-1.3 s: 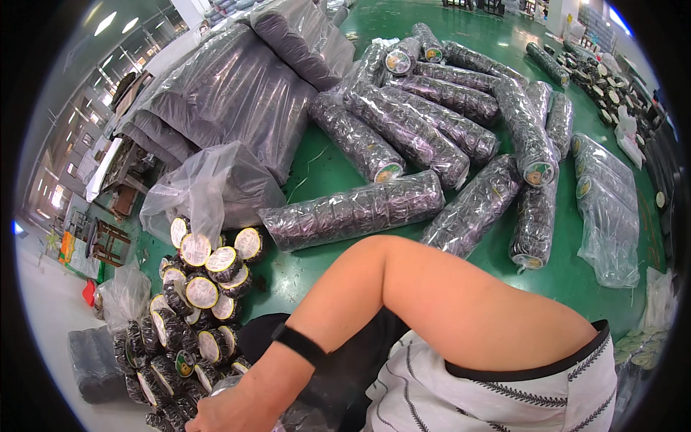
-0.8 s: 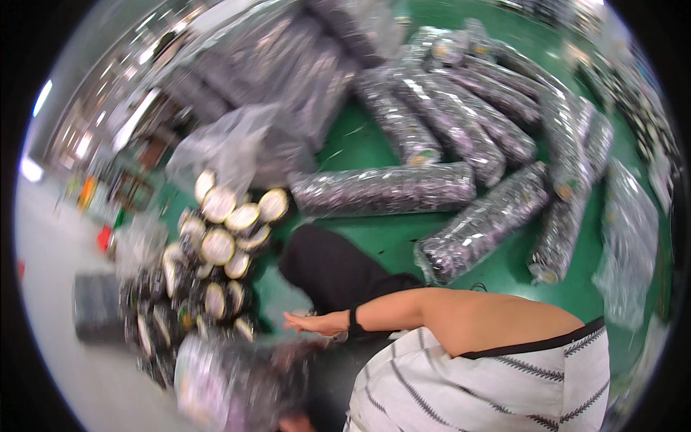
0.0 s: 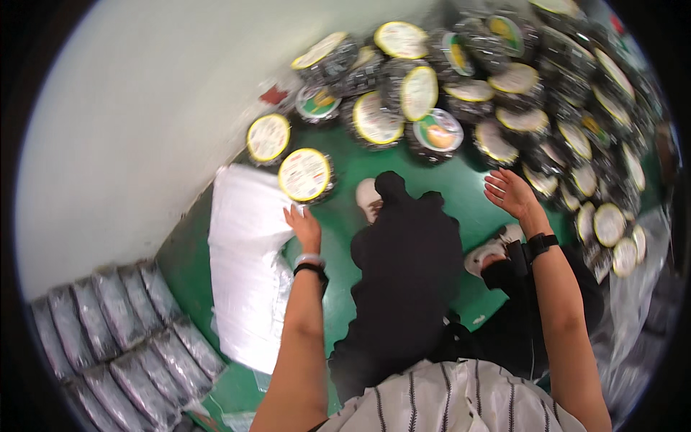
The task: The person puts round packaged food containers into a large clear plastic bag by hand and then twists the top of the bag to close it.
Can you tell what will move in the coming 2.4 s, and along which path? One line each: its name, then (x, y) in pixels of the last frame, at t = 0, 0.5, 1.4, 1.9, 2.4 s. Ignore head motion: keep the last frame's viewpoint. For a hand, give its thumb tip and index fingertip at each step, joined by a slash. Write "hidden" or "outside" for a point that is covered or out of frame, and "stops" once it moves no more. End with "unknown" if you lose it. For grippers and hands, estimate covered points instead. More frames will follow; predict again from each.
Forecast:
round dark food container with yellow-rimmed label: (306, 176) (306, 176) (616, 143) (664, 197) (663, 255)
empty clear plastic bag: (250, 259) (250, 259) (257, 253) (299, 142) (496, 155)
left hand: (304, 210)/(291, 208) (310, 198)/(294, 190) (226, 220)/(230, 217) (386, 49)/(379, 66) (538, 204)/(540, 160)
right hand: (501, 169)/(491, 173) (368, 171)/(377, 176) (620, 148)/(599, 126) (632, 178)/(616, 148) (657, 257)/(652, 236)

